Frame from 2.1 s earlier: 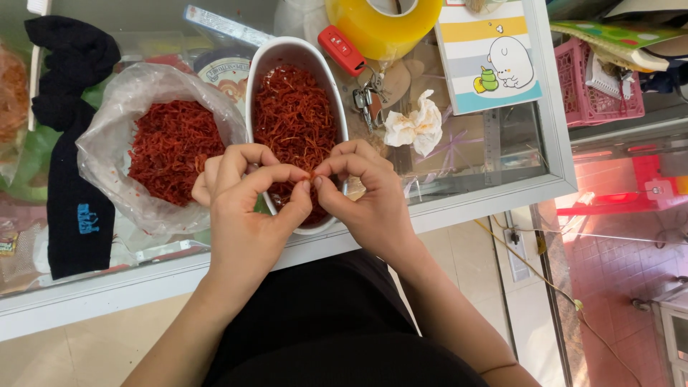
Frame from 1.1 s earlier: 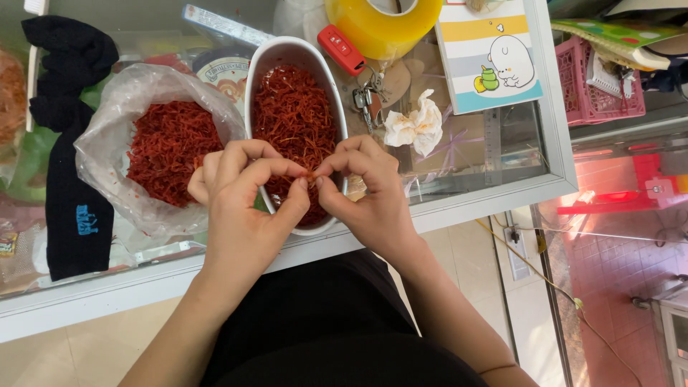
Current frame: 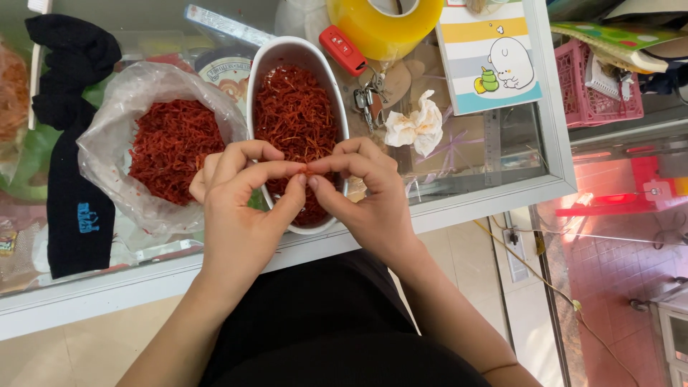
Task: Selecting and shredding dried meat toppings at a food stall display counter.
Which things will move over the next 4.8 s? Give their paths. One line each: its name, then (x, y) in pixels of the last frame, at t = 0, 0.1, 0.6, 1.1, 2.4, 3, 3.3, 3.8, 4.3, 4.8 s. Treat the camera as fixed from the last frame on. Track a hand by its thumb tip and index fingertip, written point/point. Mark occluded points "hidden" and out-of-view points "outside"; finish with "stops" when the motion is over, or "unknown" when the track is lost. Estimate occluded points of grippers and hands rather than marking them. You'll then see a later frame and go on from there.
strip of red dried meat: (305, 170) (310, 169) (314, 174) (308, 184) (306, 181) (306, 175) (307, 178) (300, 170) (300, 166) (305, 172)
left hand: (304, 185)/(301, 171) (305, 186)/(303, 172) (304, 191)/(298, 180) (306, 200)/(300, 191) (308, 195)/(297, 188) (302, 191)/(294, 184) (307, 191)/(297, 183) (300, 185)/(292, 174) (299, 179)/(294, 168) (301, 178)/(293, 172)
right hand: (316, 182)/(316, 168) (320, 178)/(320, 168) (329, 176)/(327, 167) (321, 185)/(316, 178) (314, 192)/(319, 181) (326, 174)/(330, 167) (315, 185)/(318, 176) (332, 169)/(337, 162) (325, 169)/(332, 159) (310, 182)/(313, 175)

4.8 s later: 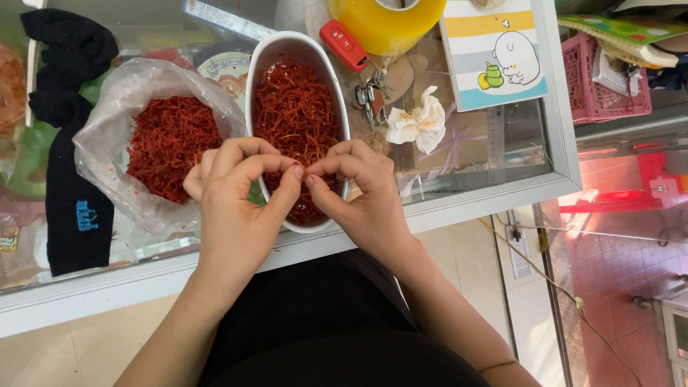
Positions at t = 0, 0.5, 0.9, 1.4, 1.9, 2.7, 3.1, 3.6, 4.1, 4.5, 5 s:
strip of red dried meat: (304, 170) (306, 169) (293, 174) (307, 164) (306, 164) (259, 144) hidden hidden hidden hidden hidden
left hand: (300, 177)/(292, 170) (305, 185)/(297, 177) (294, 186)/(286, 179) (303, 182)/(298, 171) (300, 180)/(291, 175) (264, 163)/(256, 155) (277, 158)/(267, 152) (294, 185)/(285, 177) (299, 179)/(288, 171) (307, 189)/(302, 174) (305, 190)/(297, 179)
right hand: (310, 180)/(313, 174) (314, 178)/(317, 171) (319, 168)/(324, 164) (316, 174)/(314, 171) (312, 177)/(310, 172) (338, 158)/(344, 153) (334, 164)/(334, 154) (331, 167)/(328, 156) (312, 181)/(311, 174) stops

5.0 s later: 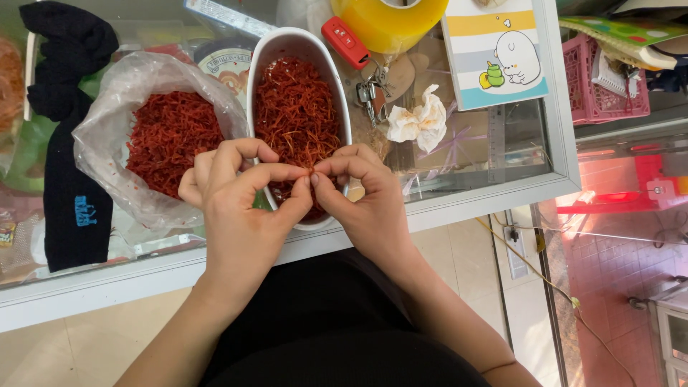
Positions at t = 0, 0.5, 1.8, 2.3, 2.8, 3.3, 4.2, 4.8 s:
strip of red dried meat: (311, 172) (311, 171) (331, 178) (333, 188) (333, 180) (320, 174) (287, 131) hidden
left hand: (308, 188)/(299, 177) (310, 186)/(299, 176) (311, 193)/(322, 173) (309, 195)/(321, 184) (317, 186)/(323, 178) (308, 180)/(304, 169) (281, 146)/(279, 138) (289, 184)/(288, 176)
right hand: (317, 180)/(317, 173) (315, 180)/(318, 171) (332, 181)/(323, 193) (335, 193)/(333, 205) (337, 186)/(328, 194) (331, 184)/(329, 183) (339, 167)/(346, 164) (333, 172)/(333, 160)

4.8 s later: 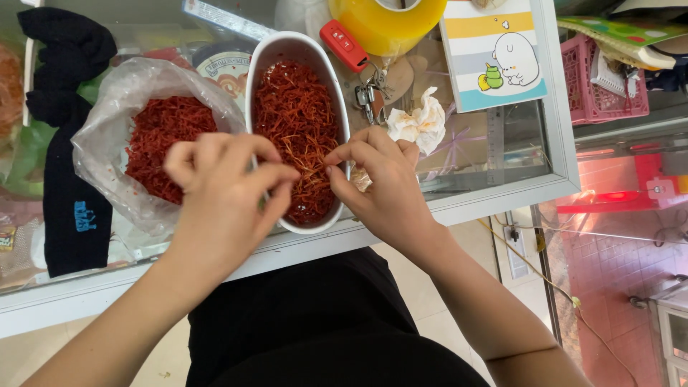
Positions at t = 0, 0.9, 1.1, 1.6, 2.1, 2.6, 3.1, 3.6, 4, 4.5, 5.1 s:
strip of red dried meat: hidden (316, 180) (308, 174) (313, 170) (321, 170) (328, 164) (310, 163) (349, 139) hidden hidden hidden
left hand: (288, 188)/(286, 180) (306, 197)/(297, 189) (304, 186)/(287, 178) (304, 173)/(302, 168) (310, 173)/(307, 166) (314, 175)/(319, 157) (287, 173)/(278, 168) (258, 155)/(247, 154) (304, 194)/(306, 185) (303, 188)/(304, 188) (305, 197)/(306, 200)
right hand: (332, 176)/(332, 164) (331, 182)/(331, 172) (321, 182)/(319, 173) (309, 191)/(319, 174) (329, 181)/(326, 174) (327, 177)/(329, 164) (338, 169)/(339, 158) (354, 146)/(357, 141) (336, 159)/(340, 147) (353, 162)/(356, 153) (340, 168)/(342, 160)

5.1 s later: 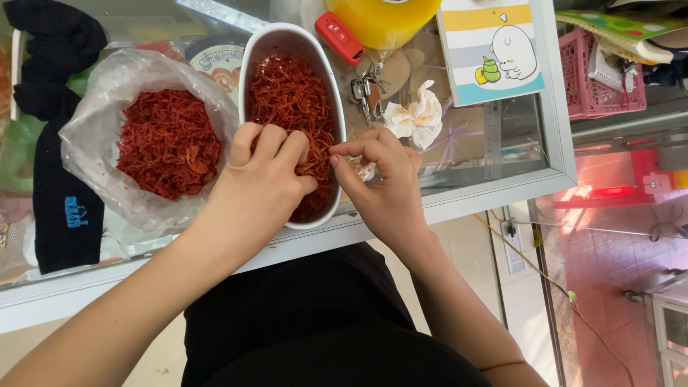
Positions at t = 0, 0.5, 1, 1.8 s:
left hand: (299, 192)/(300, 195) (286, 181)/(284, 171) (297, 170)/(294, 158) (302, 169)/(298, 161)
right hand: (334, 162)/(336, 154) (324, 176)/(326, 163) (318, 170)/(318, 160) (313, 175)/(317, 168)

